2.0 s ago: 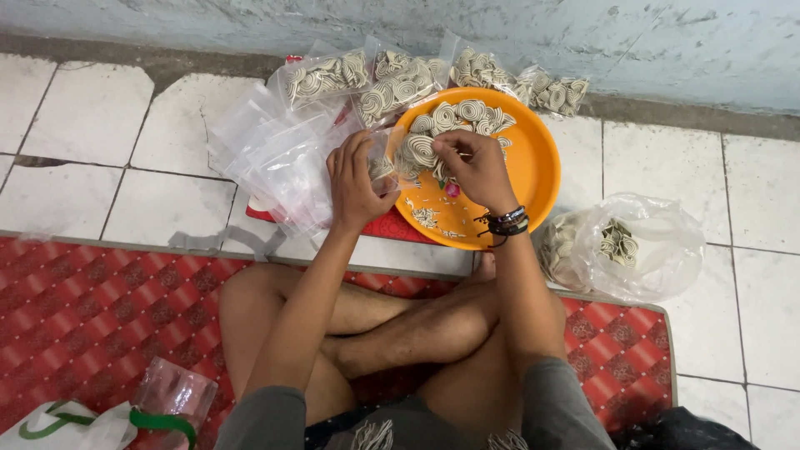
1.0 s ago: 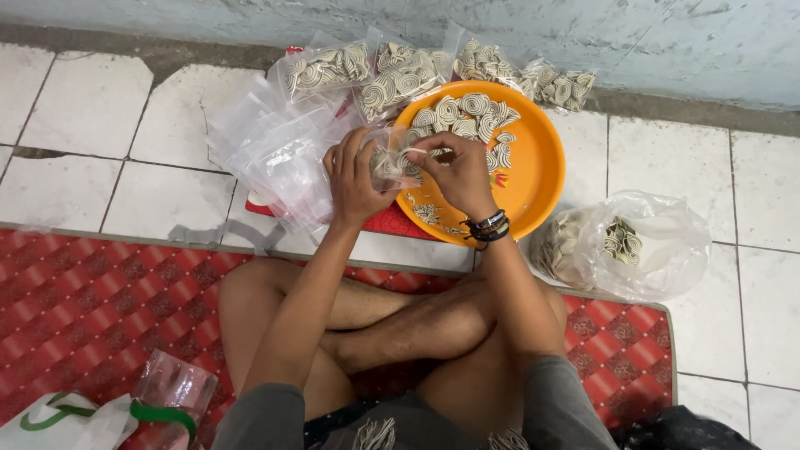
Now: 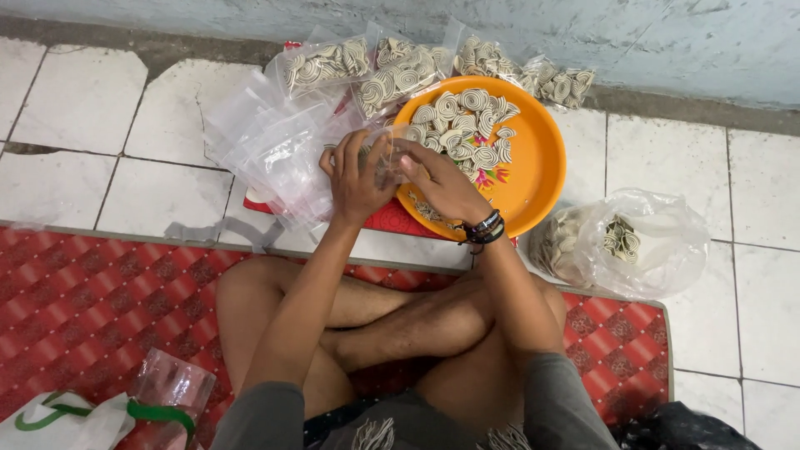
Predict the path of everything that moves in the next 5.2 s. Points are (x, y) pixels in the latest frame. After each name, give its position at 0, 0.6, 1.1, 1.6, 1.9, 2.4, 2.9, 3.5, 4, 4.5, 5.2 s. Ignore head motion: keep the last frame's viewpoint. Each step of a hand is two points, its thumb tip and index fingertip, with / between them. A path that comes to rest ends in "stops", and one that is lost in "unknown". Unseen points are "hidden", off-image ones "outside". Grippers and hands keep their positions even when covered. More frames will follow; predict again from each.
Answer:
striped spiral cracker: hidden hidden hidden (459, 140) (434, 146) (389, 154) (391, 153) (390, 152) (390, 153) (390, 153) hidden
right hand: (404, 157)/(393, 145) (445, 171)/(441, 135) (450, 168)/(445, 145) (457, 146)/(462, 133) (435, 144)/(439, 129) (445, 138)/(442, 118) (438, 182)/(434, 148) (445, 176)/(437, 152) (448, 175)/(438, 158) (444, 180)/(438, 163) (419, 156)/(419, 132)

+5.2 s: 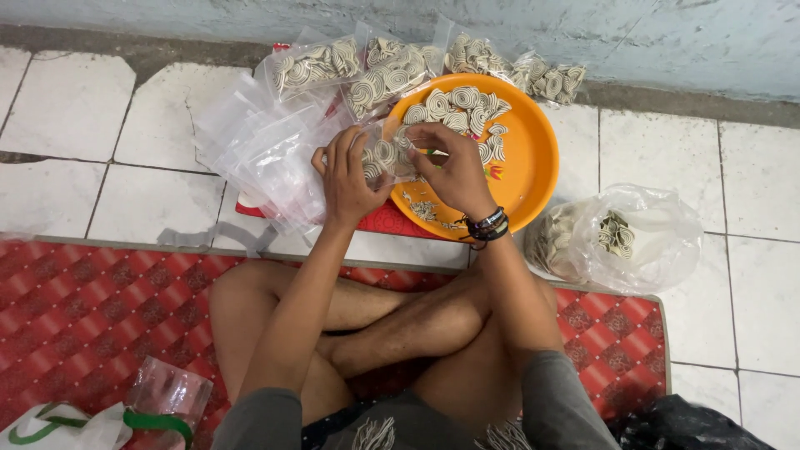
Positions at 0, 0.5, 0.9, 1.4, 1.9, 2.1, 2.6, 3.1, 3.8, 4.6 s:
right hand: (411, 156)/(410, 132) (414, 152)/(410, 141) (402, 150)/(398, 174) (399, 148)/(386, 171) (388, 165)/(395, 196) (379, 176)/(379, 191) (431, 159)/(426, 140) (425, 177)/(419, 157) (439, 148)/(436, 125) (405, 158)/(402, 142)

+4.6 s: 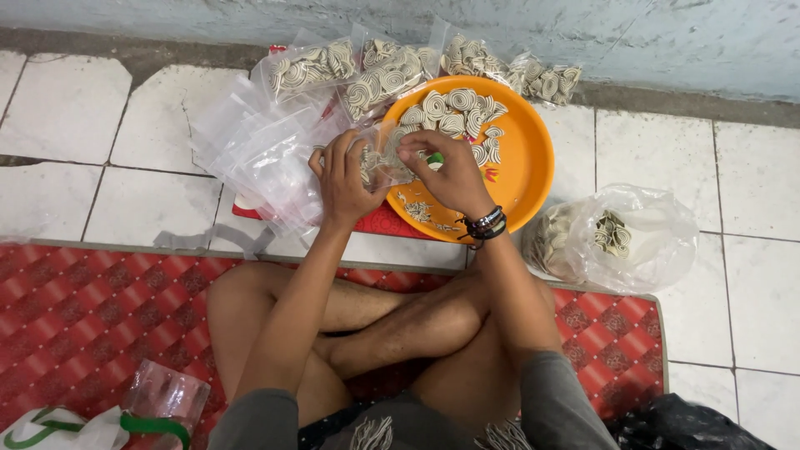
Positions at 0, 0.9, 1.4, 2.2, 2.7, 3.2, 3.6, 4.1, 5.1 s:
small clear plastic bag of spiral crackers: (378, 161) (377, 163) (385, 160) (394, 154) (395, 157) (384, 158) (385, 153) stops
left hand: (384, 166)/(366, 141) (392, 170)/(373, 147) (413, 188)/(363, 137) (407, 178)/(359, 134) (410, 182)/(366, 131) (408, 183)/(360, 125) (408, 178)/(359, 122) (386, 161)/(355, 119) (398, 169)/(353, 118)
right hand: (404, 159)/(401, 143) (387, 164)/(376, 176) (418, 170)/(398, 159) (432, 167)/(428, 172) (416, 199)/(401, 180) (424, 147)/(402, 151) (424, 143)/(389, 150) (472, 113)/(423, 126) (404, 175)/(401, 160)

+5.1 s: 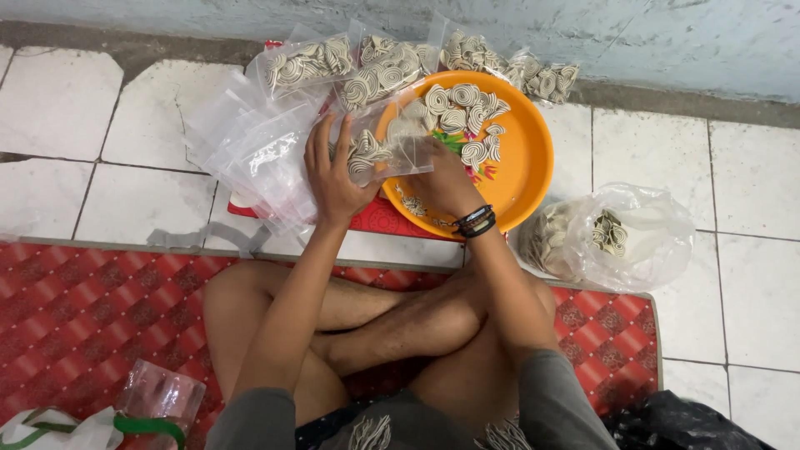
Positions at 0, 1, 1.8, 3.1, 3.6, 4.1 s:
right hand: (403, 175)/(400, 159) (405, 195)/(408, 169) (432, 164)/(430, 158) (436, 128)/(433, 101) (408, 153)/(401, 146) (431, 138)/(408, 127)

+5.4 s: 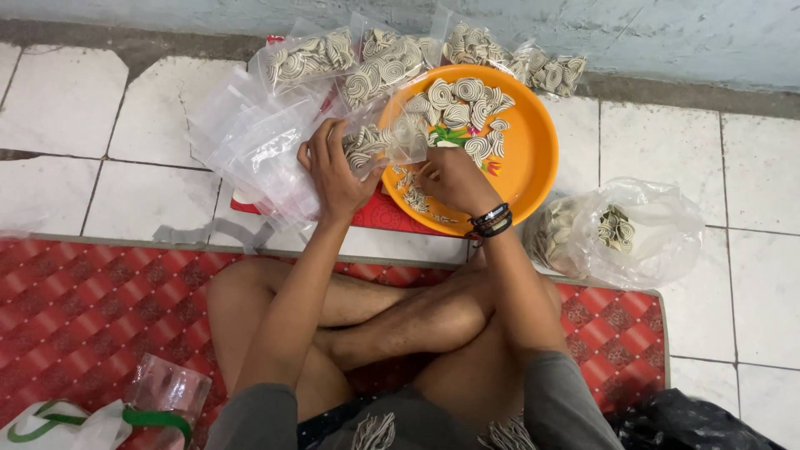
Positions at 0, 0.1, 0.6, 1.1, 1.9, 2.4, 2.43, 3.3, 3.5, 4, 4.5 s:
broken spiral cracker pieces: hidden hidden hidden hidden hidden hidden hidden hidden hidden (410, 178) (447, 123)
right hand: (425, 182)/(427, 173) (435, 171)/(433, 160) (437, 186)/(430, 175) (446, 170)/(447, 160) (439, 168)/(437, 158) (419, 186)/(422, 180) (418, 187)/(422, 182) (401, 189)/(410, 172) (399, 184)/(406, 177) (398, 187)/(404, 177) (452, 128)/(455, 117)

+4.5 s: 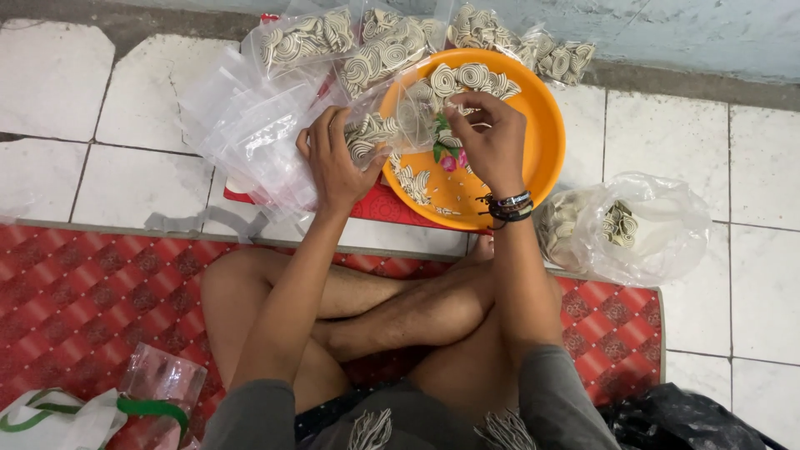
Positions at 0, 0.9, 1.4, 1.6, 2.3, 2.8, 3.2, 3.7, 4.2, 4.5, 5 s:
broken spiral cracker pieces: (448, 110) (403, 127) hidden hidden hidden hidden hidden hidden hidden hidden hidden
right hand: (454, 115)/(456, 103) (446, 135)/(449, 124) (413, 185)/(401, 171) (412, 180)/(401, 169) (405, 171)/(407, 143) (397, 171)/(399, 138) (391, 171)/(395, 144) (397, 174)/(399, 158) (409, 172)/(424, 161) (423, 164)/(436, 156) (417, 168)/(435, 166)

